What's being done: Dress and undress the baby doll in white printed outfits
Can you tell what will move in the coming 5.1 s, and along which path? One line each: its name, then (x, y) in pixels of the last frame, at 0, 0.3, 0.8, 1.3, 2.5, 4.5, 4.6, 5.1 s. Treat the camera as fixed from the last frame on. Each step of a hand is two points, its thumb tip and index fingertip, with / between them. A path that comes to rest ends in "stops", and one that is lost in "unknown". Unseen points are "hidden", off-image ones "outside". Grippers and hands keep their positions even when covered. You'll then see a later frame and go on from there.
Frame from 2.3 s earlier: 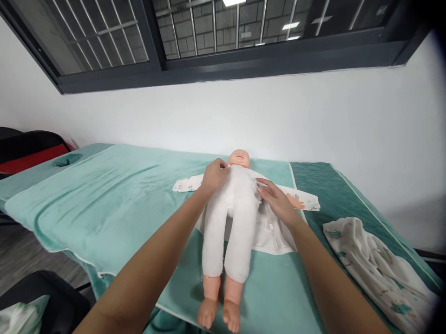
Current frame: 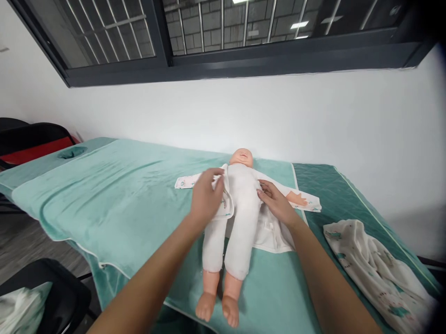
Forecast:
baby doll with white cloth body: (236, 201) (236, 201) (242, 205) (243, 211) (237, 194) (233, 196) (234, 197) (235, 200)
white printed baby jacket: (226, 199) (225, 200) (232, 200) (229, 187) (232, 186) (251, 187) stops
left hand: (223, 179)/(227, 176) (230, 168)/(230, 167) (255, 175)/(254, 169) (269, 182)/(266, 175) (289, 192)/(295, 188) (272, 186)/(272, 179) (269, 186)/(270, 177) (265, 168)/(264, 166)
right hand: (258, 190)/(257, 182) (258, 190)/(257, 182) (262, 185)/(264, 177) (264, 187)/(261, 180) (260, 196)/(252, 188) (306, 174)/(294, 173) (295, 178)/(288, 170) (265, 191)/(259, 175)

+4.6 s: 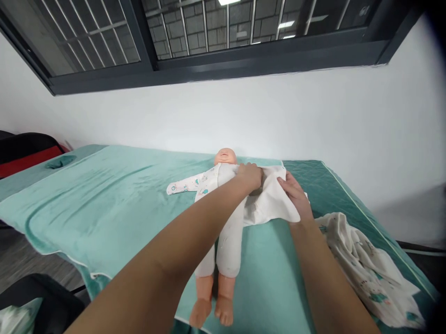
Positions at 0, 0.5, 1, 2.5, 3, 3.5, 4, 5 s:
white printed baby jacket: (240, 187) (239, 190) (238, 190) (225, 192) (226, 195) stops
left hand: (258, 185)/(258, 177) (252, 168)/(251, 166) (233, 162)/(238, 158) (193, 228)/(196, 217) (197, 230)/(199, 229) (193, 230)/(198, 230) (190, 232)/(192, 236) (190, 230)/(193, 231)
right hand: (278, 177)/(273, 169) (250, 191)/(244, 176) (252, 204)/(240, 185) (246, 200)/(242, 189) (247, 231)/(251, 217) (255, 230)/(255, 222) (261, 233)/(258, 218) (263, 235)/(253, 224)

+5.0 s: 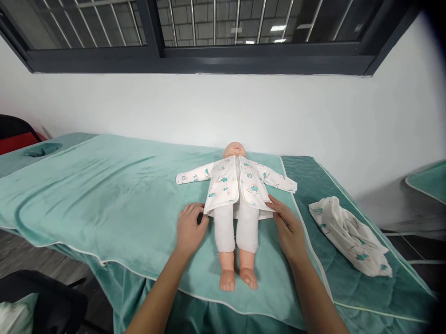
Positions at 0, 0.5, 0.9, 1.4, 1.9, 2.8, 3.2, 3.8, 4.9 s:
baby doll with white cloth body: (238, 193) (238, 193) (238, 193) (238, 193) (238, 193) (239, 188) (240, 182) stops
white printed baby jacket: (238, 184) (237, 183) (237, 183) (237, 183) (238, 183) (241, 175) (242, 171) (235, 162) (243, 169)
left hand: (206, 214)/(208, 215) (203, 215)/(207, 214) (201, 211)/(205, 206) (200, 211)/(206, 208) (200, 211)/(206, 210) (222, 168)/(225, 170) (220, 166)/(223, 169) (235, 195)/(234, 182) (195, 176)/(194, 178)
right hand: (275, 213)/(266, 205) (276, 213)/(268, 207) (284, 202)/(281, 197) (295, 194)/(295, 195) (307, 184)/(309, 180) (260, 173)/(259, 178) (262, 173)/(258, 174) (243, 195)/(247, 186) (303, 203)/(303, 204)

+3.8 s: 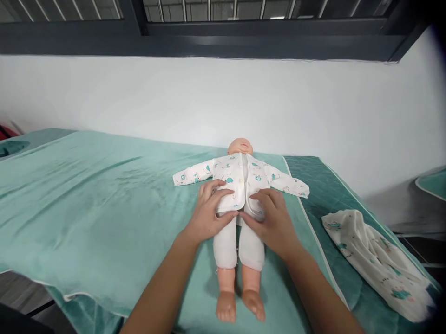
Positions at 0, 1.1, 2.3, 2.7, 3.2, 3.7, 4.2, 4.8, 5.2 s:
white printed baby jacket: (240, 181) (245, 197) (239, 217) stops
white printed baby pants: (373, 262) (373, 262) (354, 258) (273, 319) hidden hidden hidden hidden hidden
left hand: (236, 212)/(234, 194) (185, 187)/(184, 189) (208, 212)/(212, 216) unknown
right hand: (245, 212)/(251, 200) (324, 224)/(323, 224) (366, 248)/(378, 262) unknown

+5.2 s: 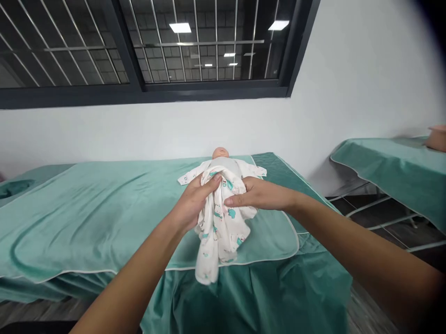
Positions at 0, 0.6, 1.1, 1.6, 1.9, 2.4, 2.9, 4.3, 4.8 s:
white printed baby pants: (222, 215) (225, 220) (238, 224) (239, 243) (236, 239) (242, 223) (241, 206) (232, 194) (231, 194)
left hand: (221, 176)/(227, 173) (230, 196)/(232, 188) (231, 204)/(233, 198) (238, 220)/(239, 218) (240, 215)/(239, 216) (244, 215)/(246, 202) (240, 191)/(239, 180) (218, 182)/(219, 178) (224, 187)/(221, 184)
right hand: (229, 204)/(227, 211) (230, 216)/(222, 212) (243, 190)/(232, 192) (245, 217)/(241, 217) (246, 213)/(241, 214) (250, 202)/(251, 203) (254, 184)/(249, 185) (222, 181)/(227, 180) (225, 177)/(228, 177)

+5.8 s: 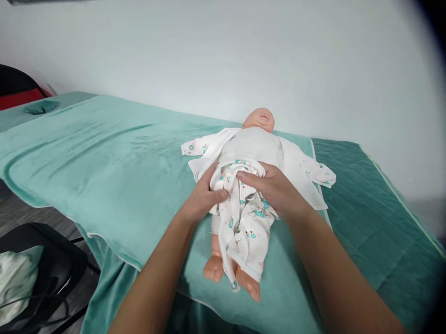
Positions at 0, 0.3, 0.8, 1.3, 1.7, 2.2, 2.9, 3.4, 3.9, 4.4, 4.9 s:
white printed baby pants: (242, 212) (242, 211) (239, 214) (242, 211) (244, 219) (247, 229) (238, 273) (229, 263) (237, 269) (238, 258) (230, 231)
left hand: (233, 189)/(232, 169) (233, 184)/(229, 169) (222, 172)/(224, 166) (229, 181)/(230, 167) (225, 177)/(224, 169) (228, 198)/(236, 194) (209, 297)/(213, 288) (207, 270)/(209, 265) (234, 317)/(225, 261) (208, 258)/(209, 236) (205, 199)/(206, 190)
right hand: (238, 174)/(232, 173) (246, 170)/(240, 167) (231, 190)/(222, 181) (247, 171)/(235, 163) (234, 208)/(219, 182) (242, 198)/(233, 192) (236, 232)/(239, 222) (231, 236)/(244, 228) (232, 236)/(241, 230) (239, 247)/(240, 228) (240, 217)/(238, 216)

